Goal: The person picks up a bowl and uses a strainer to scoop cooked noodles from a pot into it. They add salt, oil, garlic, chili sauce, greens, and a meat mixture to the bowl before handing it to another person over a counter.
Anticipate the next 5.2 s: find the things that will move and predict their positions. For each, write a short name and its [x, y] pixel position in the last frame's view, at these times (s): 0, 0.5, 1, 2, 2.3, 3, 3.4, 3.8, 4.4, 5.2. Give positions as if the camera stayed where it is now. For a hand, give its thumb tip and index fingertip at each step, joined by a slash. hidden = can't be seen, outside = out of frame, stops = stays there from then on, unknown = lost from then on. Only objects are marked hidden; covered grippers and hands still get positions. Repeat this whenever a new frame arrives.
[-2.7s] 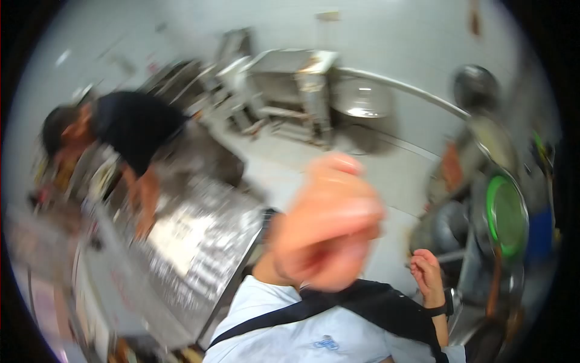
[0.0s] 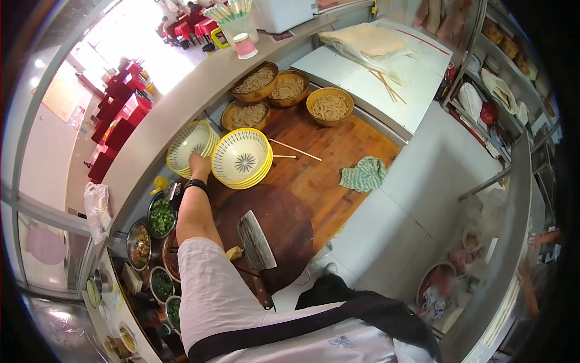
yellow-rimmed patterned bowl: [189, 147] [190, 143] [226, 138] hidden hidden hidden hidden hidden hidden hidden
left hand: [205, 157]/[201, 154] [196, 139]/[193, 144] [224, 153]/[218, 151] outside unknown

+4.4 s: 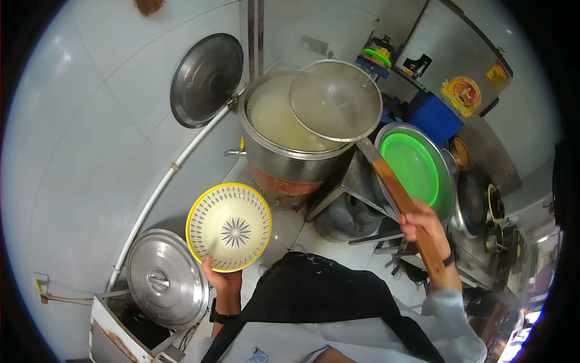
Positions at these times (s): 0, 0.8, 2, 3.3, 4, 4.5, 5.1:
yellow-rimmed patterned bowl: [229, 228] [216, 245] [236, 220] [242, 226] [237, 225] [240, 223] [242, 221]
mesh strainer with wooden handle: [336, 102] [312, 121] [288, 107] [286, 114] stops
left hand: [210, 256]/[217, 235] [207, 275]/[208, 259] [220, 248]/[225, 232] [224, 254]/[229, 239] [218, 254]/[222, 240] [220, 249]/[224, 235] [219, 249]/[224, 235]
right hand: [409, 217]/[400, 198] [362, 148]/[363, 150] [340, 194]/[344, 176] [343, 198]/[348, 176] stops

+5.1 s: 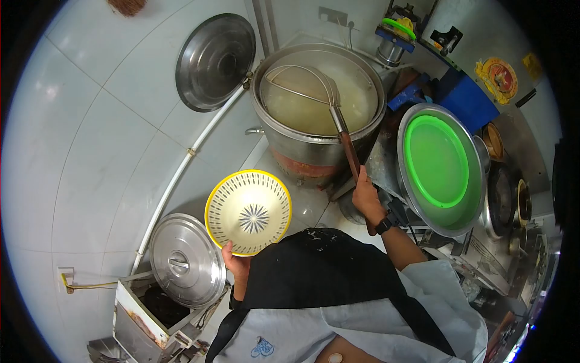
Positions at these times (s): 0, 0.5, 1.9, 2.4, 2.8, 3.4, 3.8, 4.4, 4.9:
yellow-rimmed patterned bowl: [249, 213] [251, 211] [234, 222] [226, 191] [239, 154] [205, 129] [203, 133] [204, 134] [203, 129]
mesh strainer with wooden handle: [304, 90] [304, 90] [296, 89] [295, 82] [312, 73] [310, 60] [329, 87] [301, 106] [293, 91]
left hand: [225, 242]/[232, 228] [227, 239]/[235, 226] [214, 245]/[225, 229] [207, 219]/[218, 199] [212, 180]/[225, 163] [182, 152]/[195, 139] [182, 154]/[195, 143] [184, 153]/[195, 144] [184, 151]/[195, 139]
right hand: [360, 190]/[365, 165] [360, 189]/[366, 166] [352, 167]/[355, 167] [357, 160]/[361, 154] [367, 163]/[373, 156] [389, 85]/[379, 71] [392, 104]/[388, 93] [362, 133]/[365, 132] [352, 133]/[355, 132]

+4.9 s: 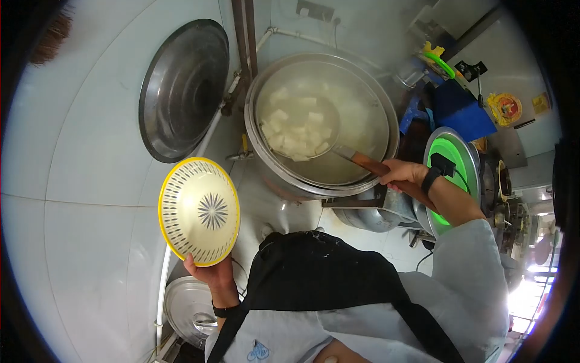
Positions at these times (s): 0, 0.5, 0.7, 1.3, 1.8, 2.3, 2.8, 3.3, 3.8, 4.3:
mesh strainer with wooden handle: [300, 127] [311, 127] [310, 135] [309, 123] [345, 104] [322, 142] [301, 123] [324, 118] [319, 140] [306, 121]
right hand: [381, 183]/[381, 180] [407, 172]/[404, 161] [398, 174]/[396, 170] [398, 182]/[395, 175] [443, 142]/[439, 128] [415, 168]/[411, 163] [383, 188]/[380, 182] [408, 183]/[406, 174] [409, 177]/[403, 170] [391, 191]/[386, 182]

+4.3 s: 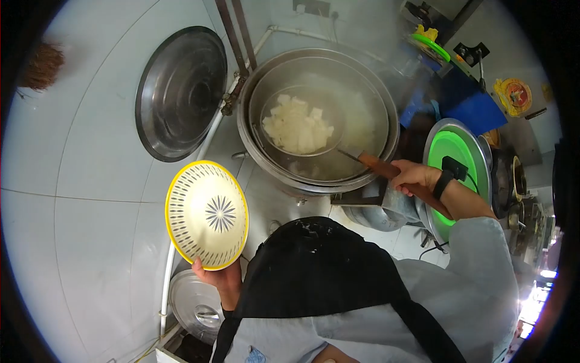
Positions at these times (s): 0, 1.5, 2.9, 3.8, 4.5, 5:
mesh strainer with wooden handle: [304, 121] [323, 113] [317, 131] [323, 114] [330, 109] [305, 126]
right hand: [393, 188]/[389, 178] [416, 177]/[414, 169] [406, 162]/[404, 160] [408, 162]/[406, 156] [432, 160]/[427, 144] [401, 178]/[396, 170]

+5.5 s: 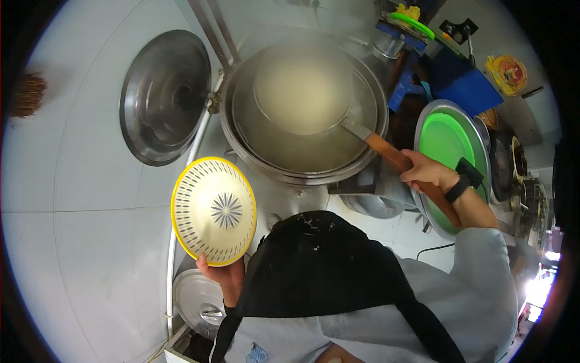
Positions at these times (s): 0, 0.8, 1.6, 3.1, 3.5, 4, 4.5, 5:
yellow-rimmed patterned bowl: [215, 211] [215, 212] [203, 196] [227, 214] [224, 213] [216, 212] [205, 206] [203, 209]
mesh strainer with wooden handle: [304, 91] [336, 130] [477, 188] [470, 191] [449, 184] [454, 162] [323, 115] [332, 122]
left hand: [201, 254]/[205, 227] [195, 256]/[203, 225] [186, 236]/[195, 207] [203, 255]/[215, 223] [200, 257]/[212, 225] [194, 252]/[204, 221] [192, 241]/[199, 220] [194, 244]/[197, 225]
right hand: [404, 180]/[399, 163] [416, 258]/[415, 239] [473, 306]/[484, 293] [483, 284]/[489, 278] [454, 287]/[457, 280] [460, 295]/[463, 284] [392, 218]/[392, 206] [402, 154]/[402, 149]

